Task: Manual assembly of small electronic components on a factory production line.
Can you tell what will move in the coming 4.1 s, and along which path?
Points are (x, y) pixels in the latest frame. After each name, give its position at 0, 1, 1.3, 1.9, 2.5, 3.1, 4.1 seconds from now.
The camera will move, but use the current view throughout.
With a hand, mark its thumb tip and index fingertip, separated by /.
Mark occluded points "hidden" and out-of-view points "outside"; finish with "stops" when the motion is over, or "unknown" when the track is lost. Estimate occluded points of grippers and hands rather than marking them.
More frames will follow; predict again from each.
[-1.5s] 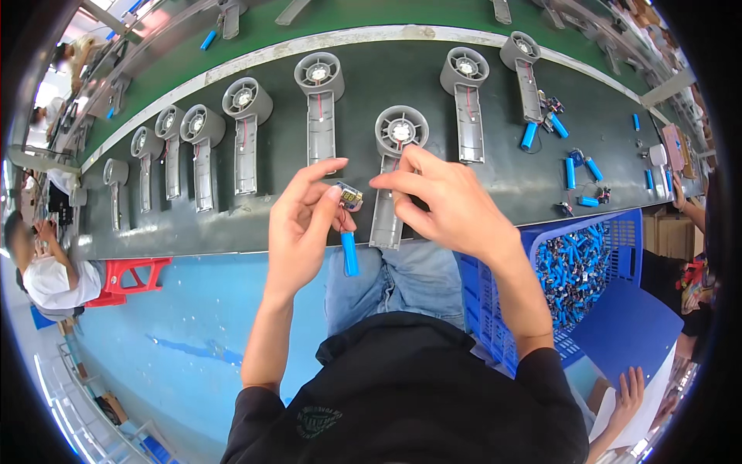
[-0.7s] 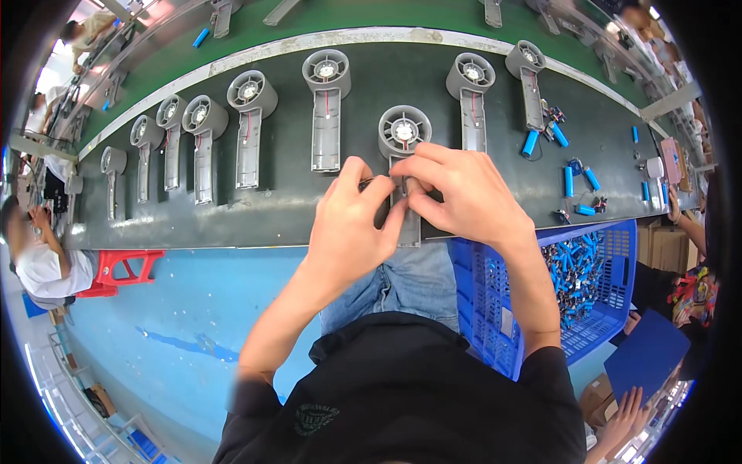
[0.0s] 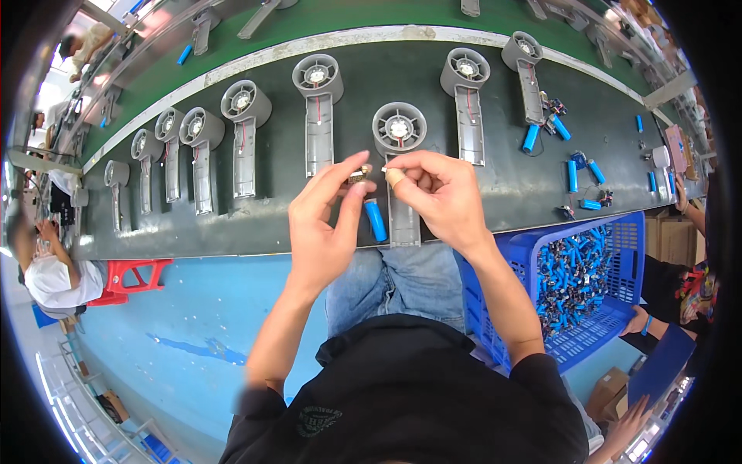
gray fan housing: (400, 157) (398, 153) (402, 153) (402, 154) (401, 155) outside (254, 4)
blue battery with circuit board: (369, 200) (372, 173) (376, 175) (379, 179) (376, 168) (285, 8) (237, 26)
gray fan housing: (261, 17) (261, 17) (261, 17) (261, 17) (261, 17) (261, 17) (353, 99)
left hand: (361, 191)/(362, 152) (368, 183)/(372, 151) (370, 188)/(376, 157) (371, 190)/(382, 163) (367, 182)/(378, 154) outside (339, 94)/(335, 31)
right hand: (394, 176)/(390, 170) (386, 172)/(384, 166) (393, 173)/(396, 161) (394, 172)/(398, 166) (400, 177)/(414, 166) outside/(347, 8) (637, 142)/(637, 146)

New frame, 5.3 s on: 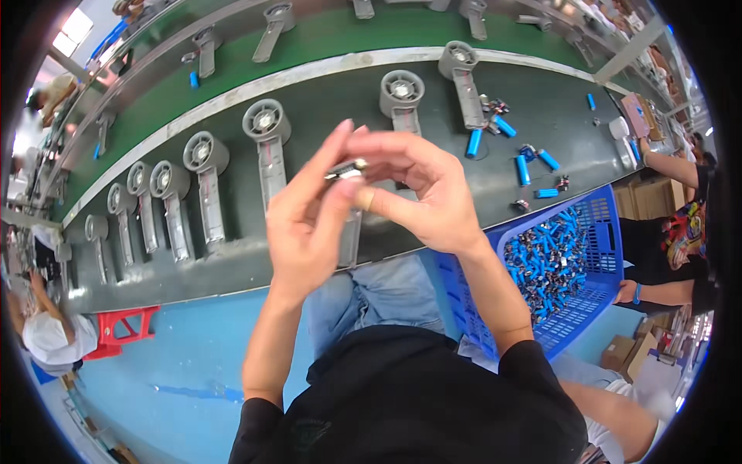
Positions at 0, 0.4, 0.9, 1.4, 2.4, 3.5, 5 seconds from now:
gray fan housing: (350, 238) (350, 238) (348, 193) (350, 192) (351, 189) (305, 130) (160, 69)
blue battery with circuit board: (345, 172) (324, 194) (309, 210) (327, 203) (330, 205) (255, 136) hidden
gray fan housing: (274, 29) (274, 29) (274, 29) (274, 29) (274, 29) (274, 29) (233, 69)
left hand: (353, 183)/(347, 125) (348, 232)/(350, 212) (328, 212)/(332, 200) (327, 215)/(331, 184) (336, 222)/(340, 193) (296, 139)/(319, 122) (230, 58)/(221, 22)
right hand: (360, 202)/(352, 146) (385, 203)/(374, 187) (350, 205)/(350, 194) (354, 203)/(357, 194) (356, 204)/(360, 197) (369, 171)/(371, 179) (423, 20)/(422, 8)

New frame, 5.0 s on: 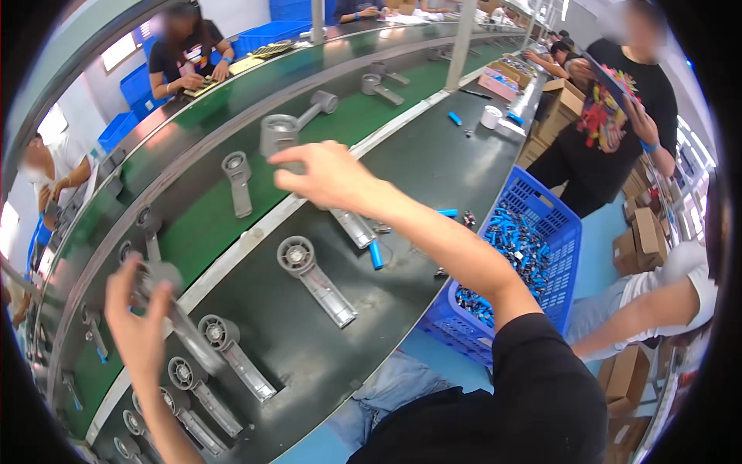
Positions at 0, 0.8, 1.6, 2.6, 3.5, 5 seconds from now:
gray fan housing: (172, 304) (269, 323) stops
gray fan housing: (282, 139) (412, 157) stops
gray fan housing: (238, 180) (230, 184) (298, 124) (442, 137) stops
gray fan housing: (150, 230) (150, 230) (150, 230) (150, 230) (214, 302) (321, 334)
blue battery with circuit board: (465, 238) (465, 238) (465, 238) (465, 238) (465, 238) (366, 346)
left hand: (163, 291)/(137, 259) (127, 237)/(107, 229) (129, 270)/(116, 254) (102, 248)/(98, 246) (213, 295)/(185, 251) (376, 354)/(366, 317)
right hand: (283, 180)/(278, 161) (229, 189)/(248, 170) (301, 159)/(321, 108) (445, 172)/(445, 158) (502, 146)/(506, 146) (374, 345)/(361, 331)

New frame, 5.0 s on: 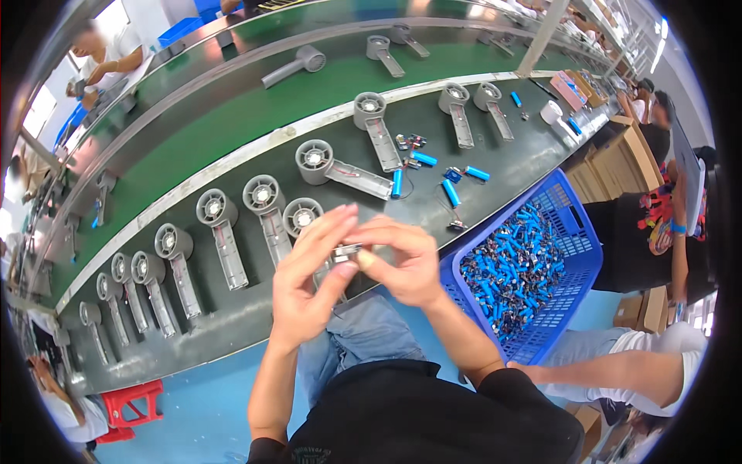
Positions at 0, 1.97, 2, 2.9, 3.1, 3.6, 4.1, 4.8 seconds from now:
gray fan housing: (221, 230) (222, 257) (222, 257) (222, 263) (221, 263) (219, 265) (214, 268) (207, 273)
blue battery with circuit board: (345, 252) (218, 268) (216, 268) (222, 267) stops
left hand: (353, 267)/(356, 222) (231, 268)/(231, 256) (230, 269)/(228, 255) (235, 274)/(223, 251) (234, 275)/(222, 252) (233, 277)/(223, 257) stops
right hand: (355, 259)/(346, 238) (238, 257)/(235, 249) (237, 257)/(235, 248) (237, 255)/(240, 255) (238, 256)/(241, 257) (239, 256)/(238, 249) (242, 257)/(237, 252) (240, 257)/(230, 253)

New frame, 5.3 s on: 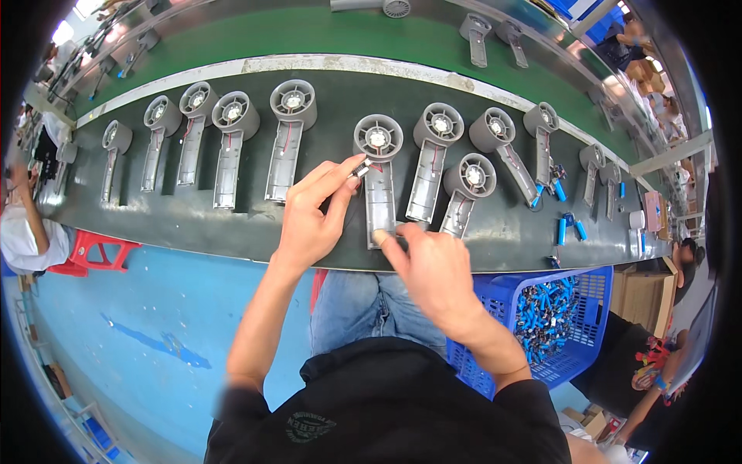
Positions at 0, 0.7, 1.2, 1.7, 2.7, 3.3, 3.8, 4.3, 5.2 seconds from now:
gray fan housing: (379, 172) (246, 13) (149, 44) stops
blue battery with circuit board: (361, 169) (214, 29) (134, 64) stops
gray fan housing: (377, 5) (377, 5) outside (405, 1) (415, 166) (398, 160) (391, 160) (381, 160) (376, 164)
bunch of blue batteries with circuit boards: hidden hidden hidden hidden hidden hidden (561, 325) (644, 293) (572, 212)
left hand: (350, 182)/(364, 158) (220, 4)/(228, 7) (310, 7)/outside (300, 28)/(309, 13) (342, 207)/(334, 183) (364, 210)/(347, 193) (368, 211)/(356, 196) (356, 212)/(353, 193) (368, 220)/(364, 193)
right hand: (389, 236)/(404, 241) (254, 20)/(262, 25) (372, 5)/(385, 12) (612, 217)/(607, 225) (525, 306)/(549, 316) (531, 305)/(545, 313) (561, 316)/(569, 322) (652, 292)/(655, 290) (598, 204)/(603, 201)

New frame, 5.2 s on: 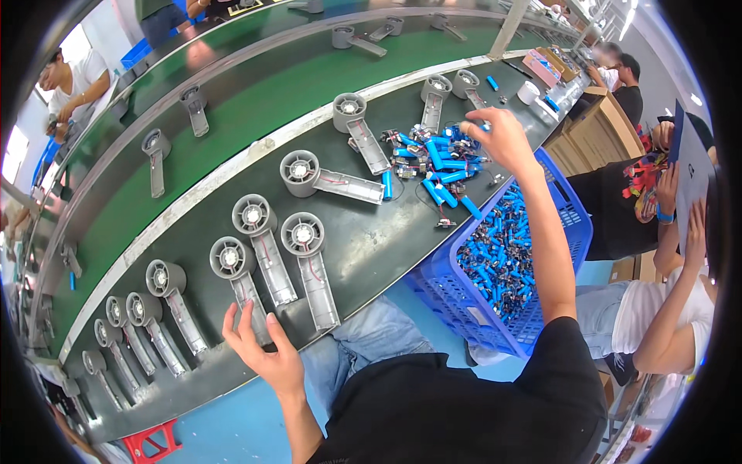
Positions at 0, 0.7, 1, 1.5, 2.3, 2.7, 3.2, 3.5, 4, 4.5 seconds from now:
gray fan housing: (155, 158) (155, 158) (155, 158) (156, 170) (186, 249) stops
gray fan housing: (195, 108) (195, 108) (195, 108) (195, 108) (176, 128) (92, 287) (107, 371) (112, 368) stops
blue battery with circuit board: hidden (351, 198) (184, 338) (156, 381) (193, 357) (180, 406) (192, 442) (191, 386) (238, 305) (238, 312)
left hand: (266, 319)/(249, 303) (279, 307)/(251, 284) (197, 343)/(164, 325) (131, 380)/(143, 360) (188, 355)/(197, 343) (167, 406)/(166, 386) (178, 446)/(171, 429) (189, 394)/(184, 376) (255, 305)/(247, 295) (248, 304)/(243, 301)
right hand: (466, 127)/(472, 117) (352, 198)/(349, 166) (165, 229)/(175, 232) (146, 186)/(155, 189) (175, 144)/(189, 147) (106, 321)/(114, 312) (119, 389)/(135, 385) (215, 325)/(211, 311) (261, 285)/(249, 279) (256, 293)/(250, 285)

